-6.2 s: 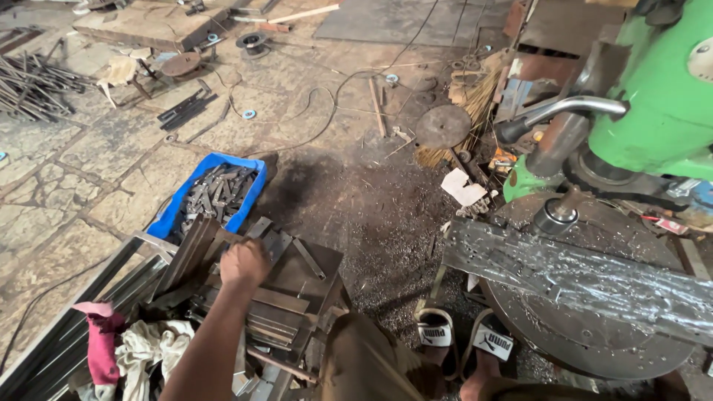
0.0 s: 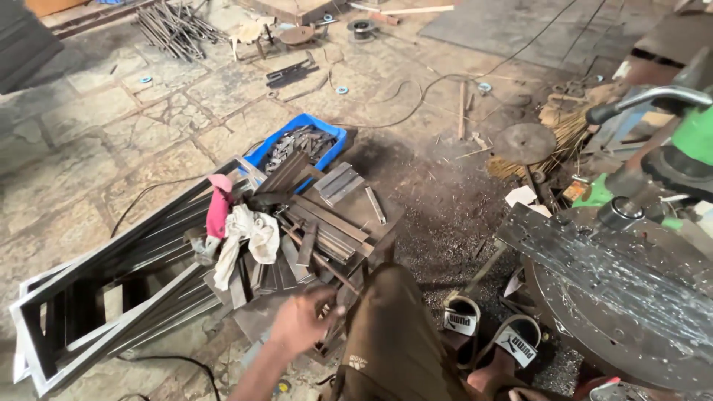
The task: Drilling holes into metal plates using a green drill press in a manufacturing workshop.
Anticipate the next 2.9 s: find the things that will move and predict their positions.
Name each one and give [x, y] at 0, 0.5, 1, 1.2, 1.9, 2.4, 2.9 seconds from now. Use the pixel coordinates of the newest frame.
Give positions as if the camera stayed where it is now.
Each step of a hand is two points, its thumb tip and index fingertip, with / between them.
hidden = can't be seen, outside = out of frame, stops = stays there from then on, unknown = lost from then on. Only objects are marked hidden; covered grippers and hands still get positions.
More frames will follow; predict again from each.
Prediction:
small dark flat metal plate: [246, 280] [253, 279] [237, 285] [229, 290] [279, 286] outside [504, 383]
left hand: [342, 310]/[333, 292] [267, 302]/[239, 287] [245, 303]/[232, 294] [231, 307]/[225, 298] [269, 308]/[275, 299] outside/[431, 389] [436, 380]/[432, 366]

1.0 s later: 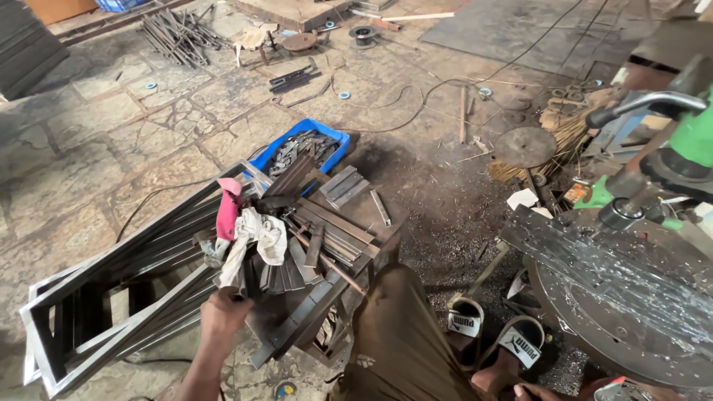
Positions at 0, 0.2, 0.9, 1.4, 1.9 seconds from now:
small dark flat metal plate: [242, 282] [234, 286] [283, 282] [454, 392] [503, 377]
left hand: [249, 299]/[236, 291] [236, 303]/[229, 295] [274, 303]/[278, 295] [423, 399]/[431, 382] [436, 371]/[432, 358]
right hand: [515, 385]/[513, 381] [518, 382]/[518, 377] [511, 387]/[515, 384] [487, 394]/[481, 386] [537, 388]/[524, 386]

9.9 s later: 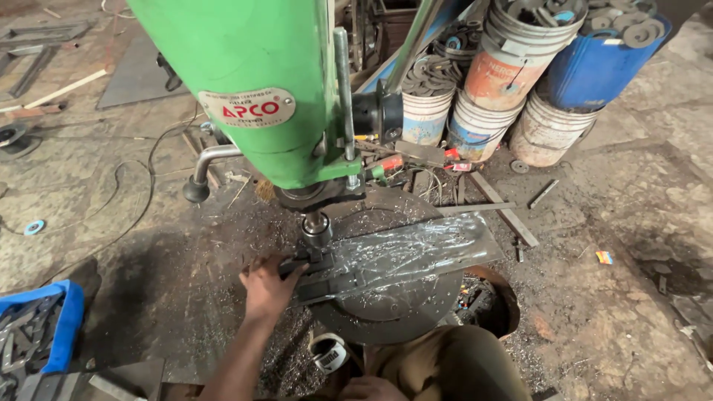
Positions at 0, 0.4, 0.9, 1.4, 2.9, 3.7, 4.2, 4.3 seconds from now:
small dark flat metal plate: [303, 264] [309, 266] [308, 263] [309, 267] stops
left hand: [304, 268]/[291, 256] [310, 274]/[291, 257] [306, 273]/[286, 259] [317, 288]/[288, 255] [311, 287]/[301, 273] stops
right hand: outside/[347, 399] [379, 313]/[379, 305] [364, 290]/[366, 268] [345, 291]/[350, 277] [345, 286]/[348, 273] [343, 283]/[345, 267] stops

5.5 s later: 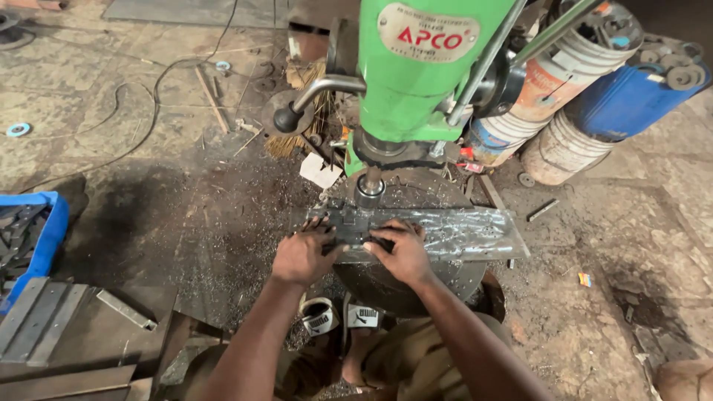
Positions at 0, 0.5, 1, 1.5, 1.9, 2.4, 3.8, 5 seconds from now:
drill press steel feed lever: [557, 31] [549, 29] [494, 99] [454, 150] [452, 133] [446, 132] hidden hidden
right hand: [365, 250]/[370, 235] [601, 146]/[597, 123] unknown

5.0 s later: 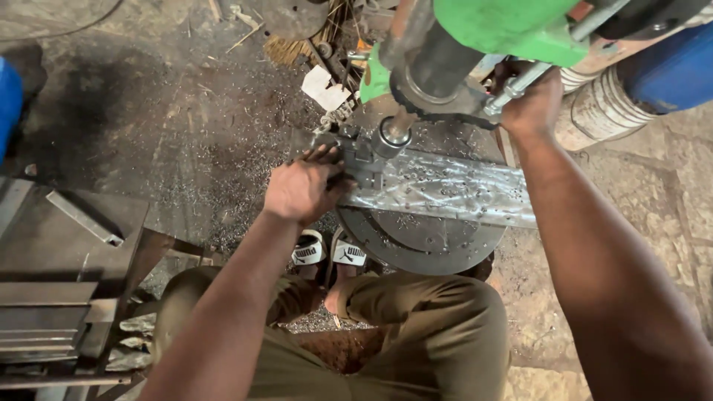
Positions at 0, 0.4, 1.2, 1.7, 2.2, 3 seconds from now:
left hand: [350, 186]/[331, 174] [354, 184]/[341, 165] [352, 190]/[339, 176] [354, 190]/[341, 170] [354, 192]/[336, 179] [353, 198]/[332, 188]
right hand: [533, 48]/[521, 48] [531, 57]/[519, 57] [530, 48]/[514, 54] [550, 51]/[528, 63] [545, 46]/[536, 54] [527, 109]/[522, 107]

